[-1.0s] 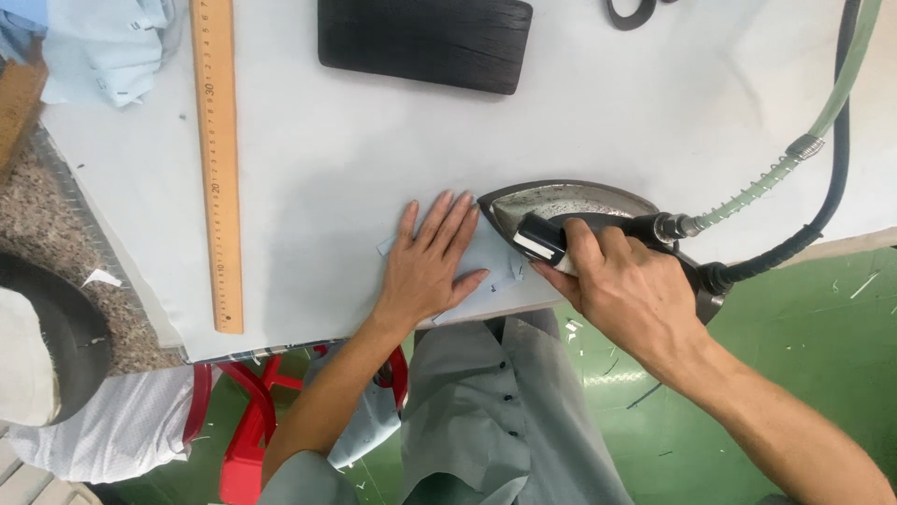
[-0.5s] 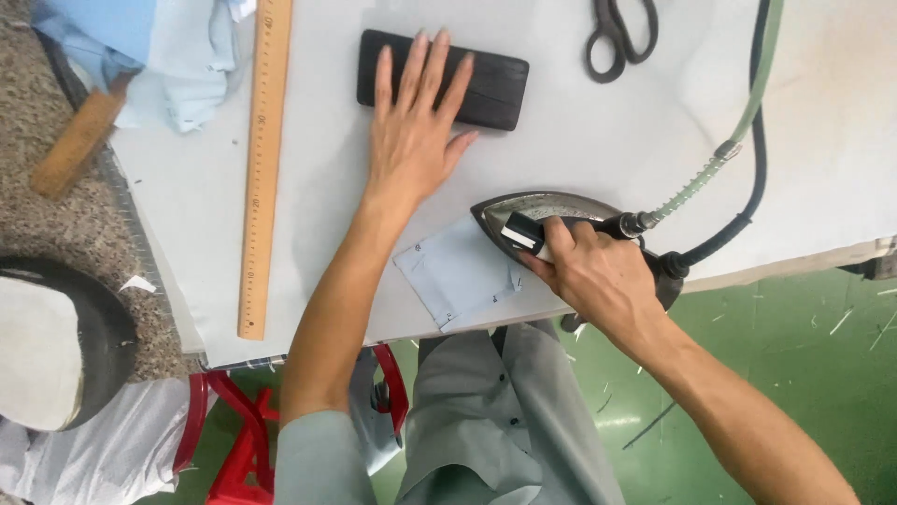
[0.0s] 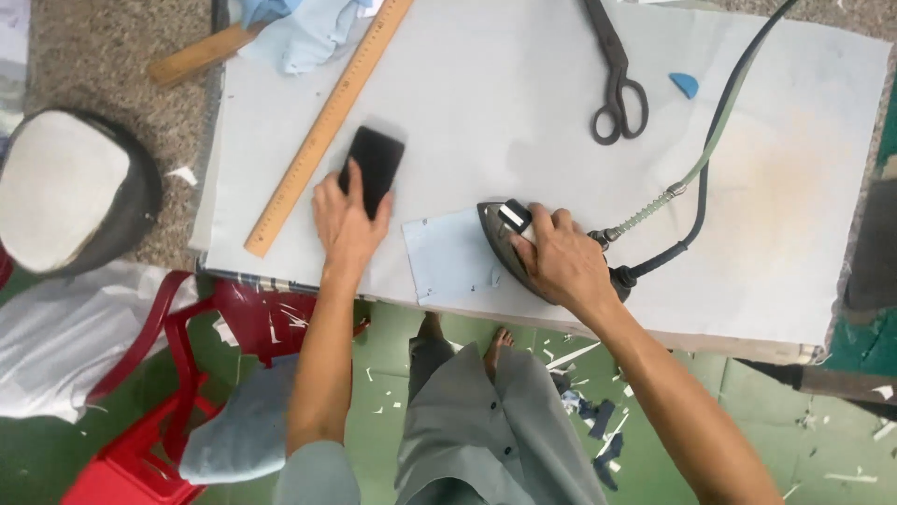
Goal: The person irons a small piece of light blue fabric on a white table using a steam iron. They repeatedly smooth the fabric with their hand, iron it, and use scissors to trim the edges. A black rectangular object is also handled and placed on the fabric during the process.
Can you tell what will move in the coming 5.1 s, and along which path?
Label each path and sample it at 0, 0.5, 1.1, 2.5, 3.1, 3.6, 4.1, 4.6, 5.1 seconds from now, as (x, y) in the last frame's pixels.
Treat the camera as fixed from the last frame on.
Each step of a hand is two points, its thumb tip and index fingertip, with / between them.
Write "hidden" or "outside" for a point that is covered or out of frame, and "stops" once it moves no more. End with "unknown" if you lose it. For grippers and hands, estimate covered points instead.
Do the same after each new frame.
steam iron: (540, 252) (548, 263) (542, 263) (541, 271) (549, 257) (556, 259) (643, 269) (656, 257) (665, 257)
black rectangular block: (369, 171) (351, 222) (341, 192) (346, 206) (358, 209) (427, 174) (487, 204) (487, 205) (481, 120)
left hand: (388, 195)/(355, 162) (377, 241)/(333, 218) (368, 212)/(321, 185) (368, 226)/(327, 199) (379, 234)/(361, 191) (428, 204)/(465, 160) (472, 225)/(522, 204) (471, 223)/(521, 205) (454, 189)/(452, 167)
right hand: (515, 239)/(535, 213) (515, 241)/(545, 239) (522, 251)/(545, 241) (521, 259)/(546, 249) (517, 245)/(540, 234) (526, 252)/(543, 241) (631, 252)/(663, 246) (646, 310)/(678, 266) (656, 240)/(702, 218)

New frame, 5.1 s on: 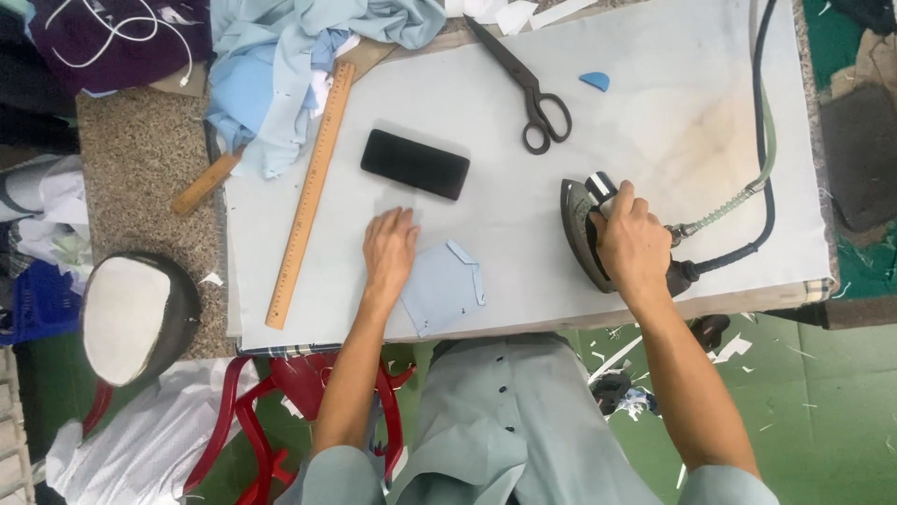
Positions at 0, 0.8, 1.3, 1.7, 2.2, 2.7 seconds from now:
steam iron: (611, 234) (560, 312) (560, 312) (560, 312) (627, 210) (691, 153)
small light blue fabric piece: (442, 288) (398, 398) (303, 424) (373, 325) (373, 325) hidden
left hand: (416, 227)/(410, 210) (374, 399)/(371, 398) (291, 438)/(290, 435) (339, 425)/(333, 427) (457, 259)/(437, 235) (582, 152)/(548, 112)
right hand: (596, 222)/(629, 191) (399, 411)/(390, 382) (307, 438)/(296, 396) (395, 391)/(380, 362) (603, 205)/(642, 162) (720, 116)/(730, 107)

